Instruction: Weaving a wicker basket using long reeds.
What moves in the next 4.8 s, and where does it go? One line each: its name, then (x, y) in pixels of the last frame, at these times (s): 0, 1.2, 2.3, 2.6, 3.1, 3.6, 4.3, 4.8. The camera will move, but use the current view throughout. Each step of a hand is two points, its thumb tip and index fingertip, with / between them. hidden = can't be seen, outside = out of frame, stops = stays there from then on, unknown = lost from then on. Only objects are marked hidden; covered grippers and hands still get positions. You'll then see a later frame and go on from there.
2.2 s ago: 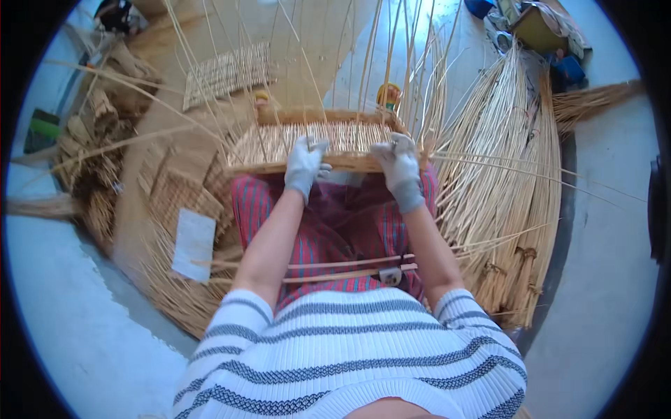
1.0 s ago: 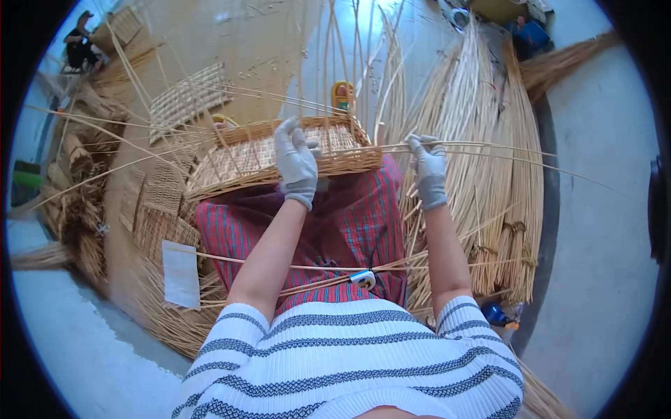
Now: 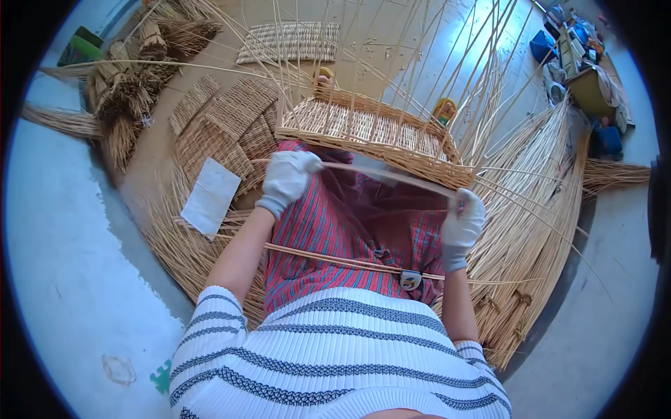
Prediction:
long thin reed: (409, 180) (464, 179) (464, 162) (500, 129) (525, 147) (479, 116) (538, 173) (474, 79)
left hand: (323, 164)/(323, 163) (326, 96)/(343, 70) (370, 133)/(363, 138) (372, 132)/(356, 140) (403, 148)/(401, 150) (399, 142)/(395, 149) (440, 159)/(436, 160) (439, 146)/(431, 155)
right hand: (448, 196)/(450, 194) (442, 163)/(443, 163) (455, 152)/(431, 154) (425, 144)/(406, 150) (444, 147)/(453, 144) (470, 127)/(460, 119) (486, 165)/(493, 165) (471, 82)/(470, 79)

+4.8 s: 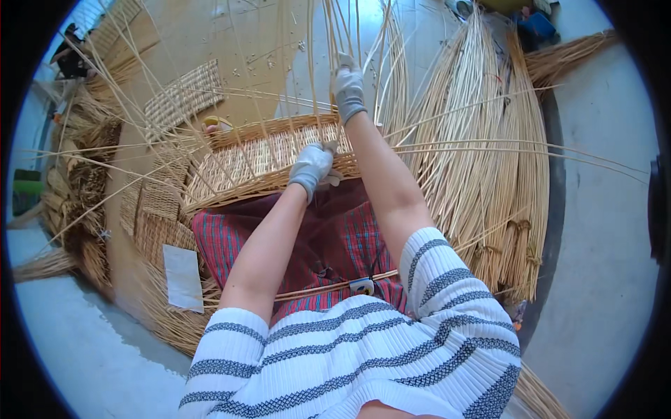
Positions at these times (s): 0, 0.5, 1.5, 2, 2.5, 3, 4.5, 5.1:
rectangular wicker basket: (275, 159) (287, 172) (275, 169) (282, 177) (264, 168) (253, 181) (269, 194) (269, 169)
long thin reed: (342, 47) (421, 97) (480, 109) hidden hidden hidden hidden hidden
left hand: (335, 140)/(335, 150) (354, 131)/(346, 139) (356, 132)/(341, 142) (239, 157)/(244, 150) (316, 177)/(309, 144) (310, 200)/(310, 183) (331, 191)/(338, 165) (347, 176)/(339, 146)
right hand: (339, 53)/(338, 50) (402, 118)/(402, 121) (510, 82)/(510, 75) (400, 124)/(398, 111) (295, 123)/(292, 126) (304, 220)/(295, 213) (340, 132)/(340, 118) (327, 114)/(323, 124)

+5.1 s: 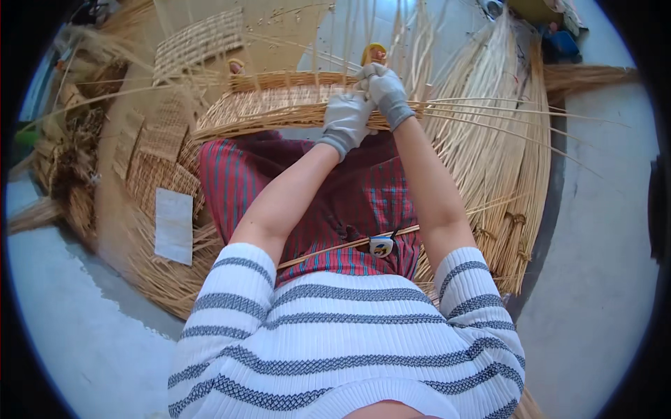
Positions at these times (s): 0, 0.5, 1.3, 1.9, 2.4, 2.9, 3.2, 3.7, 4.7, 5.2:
rectangular wicker basket: (304, 105) (295, 110) (273, 110) (273, 110) (266, 106) (283, 101) (280, 101) (289, 102) (301, 98) (297, 97)
small tape measure: (381, 246) (381, 246) (345, 237) hidden hidden (308, 156) stops
long thin reed: hidden hidden hidden (299, 162) (365, 132) (390, 98) (238, 18) (341, 93) (437, 73) (462, 95)
left hand: (374, 131)/(371, 100) (300, 126)/(303, 96) (291, 198)/(293, 182) (248, 180)/(250, 178) (263, 130)/(241, 111) (264, 112)/(264, 113) (260, 105)/(262, 111) (261, 98)/(255, 104) (310, 95)/(290, 80) (348, 99)/(339, 101)
right hand: (364, 68)/(358, 77) (312, 129)/(312, 92) (333, 249)/(337, 244) (341, 174)/(336, 157) (342, 123)/(348, 124) (337, 96)/(338, 94) (252, 44)/(247, 6) (330, 86)/(324, 86) (381, 90)/(378, 87) (389, 91)/(397, 83)

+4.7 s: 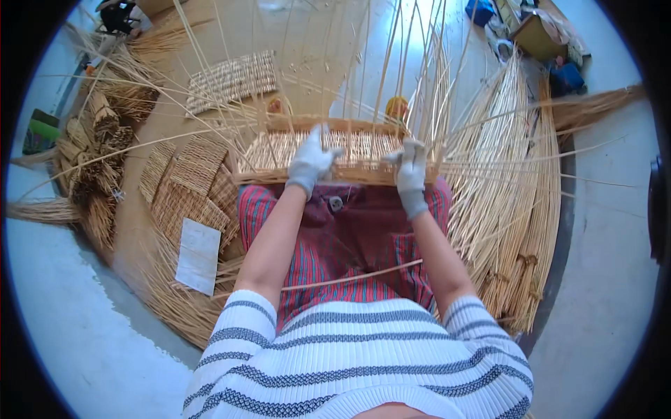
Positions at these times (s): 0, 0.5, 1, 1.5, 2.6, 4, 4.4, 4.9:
rectangular wicker basket: (335, 152) (332, 151) (333, 151) (343, 149) (337, 150) (328, 148) (327, 152) (322, 150)
long thin reed: (456, 131) (477, 150) (484, 148) (505, 151) hidden hidden hidden hidden
left hand: (344, 150)/(325, 134) (378, 155)/(369, 156) (387, 147)/(369, 138) (416, 151)/(412, 154) (425, 171)/(426, 155) (208, 147)/(243, 149) (212, 149)/(246, 147) (215, 149)/(248, 145)
right hand: (407, 148)/(404, 144) (414, 148)/(421, 141) (434, 153)/(436, 149) (462, 150)/(466, 149) (436, 166)/(436, 148) (348, 155)/(346, 136) (263, 109)/(268, 108) (265, 157)/(258, 140)

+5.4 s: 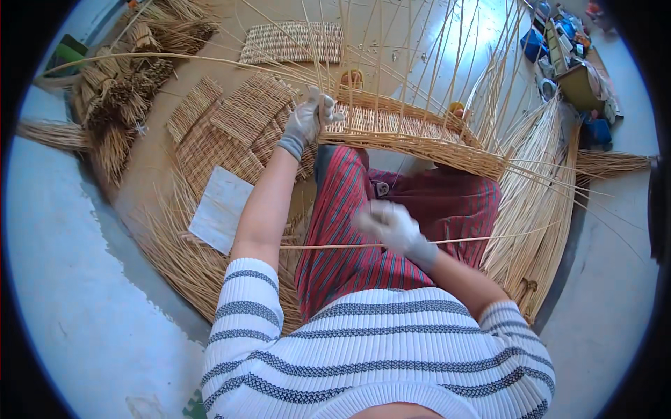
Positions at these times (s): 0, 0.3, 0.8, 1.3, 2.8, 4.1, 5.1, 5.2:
long thin reed: (377, 245) (396, 230) (479, 166) (476, 172) (477, 142) (466, 130) (421, 56) (402, 30)
left hand: (312, 88)/(329, 101) (341, 99)/(329, 101) (326, 108)/(319, 114) (325, 110)/(310, 115) (354, 120)/(356, 127) (372, 120)/(347, 130) (398, 127)/(394, 135) (396, 124)/(392, 133)
right hand: (360, 220)/(360, 222) (379, 219)/(370, 224) (469, 159)/(467, 155) (457, 164)/(459, 162) (450, 137)/(451, 137) (438, 130)/(434, 129) (414, 79)/(419, 50) (403, 77)/(409, 50)

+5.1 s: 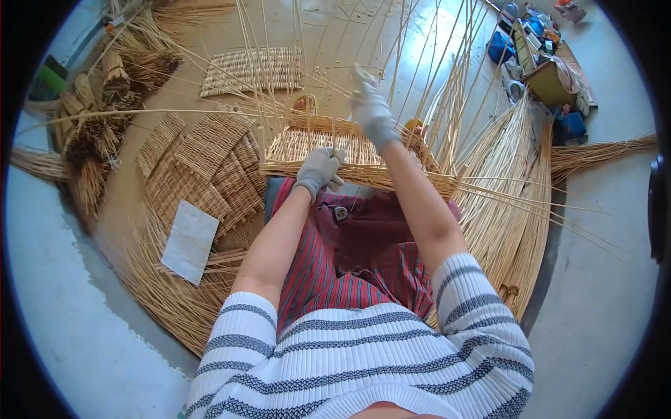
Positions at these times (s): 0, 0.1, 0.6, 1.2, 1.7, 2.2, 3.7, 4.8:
rectangular wicker basket: (354, 155) (353, 155) (361, 156) (361, 159) (359, 159) (369, 161) (409, 180) (419, 183)
long thin reed: (362, 79) (341, 53) (475, 153) (435, 103) (482, 181) (451, 97) hidden hidden
left hand: (344, 154)/(342, 162) (341, 151)/(340, 160) (354, 148)/(343, 148) (383, 158)/(376, 166) (389, 150)/(381, 148) (419, 166)/(412, 173) (404, 211)/(419, 199) (432, 286)/(431, 263)
right hand: (355, 103)/(358, 72) (345, 102)/(349, 74) (405, 161)/(407, 156) (415, 126)/(427, 104) (436, 167)/(439, 165) (444, 129)/(452, 109) (390, 269)/(390, 262) (428, 262)/(419, 257)

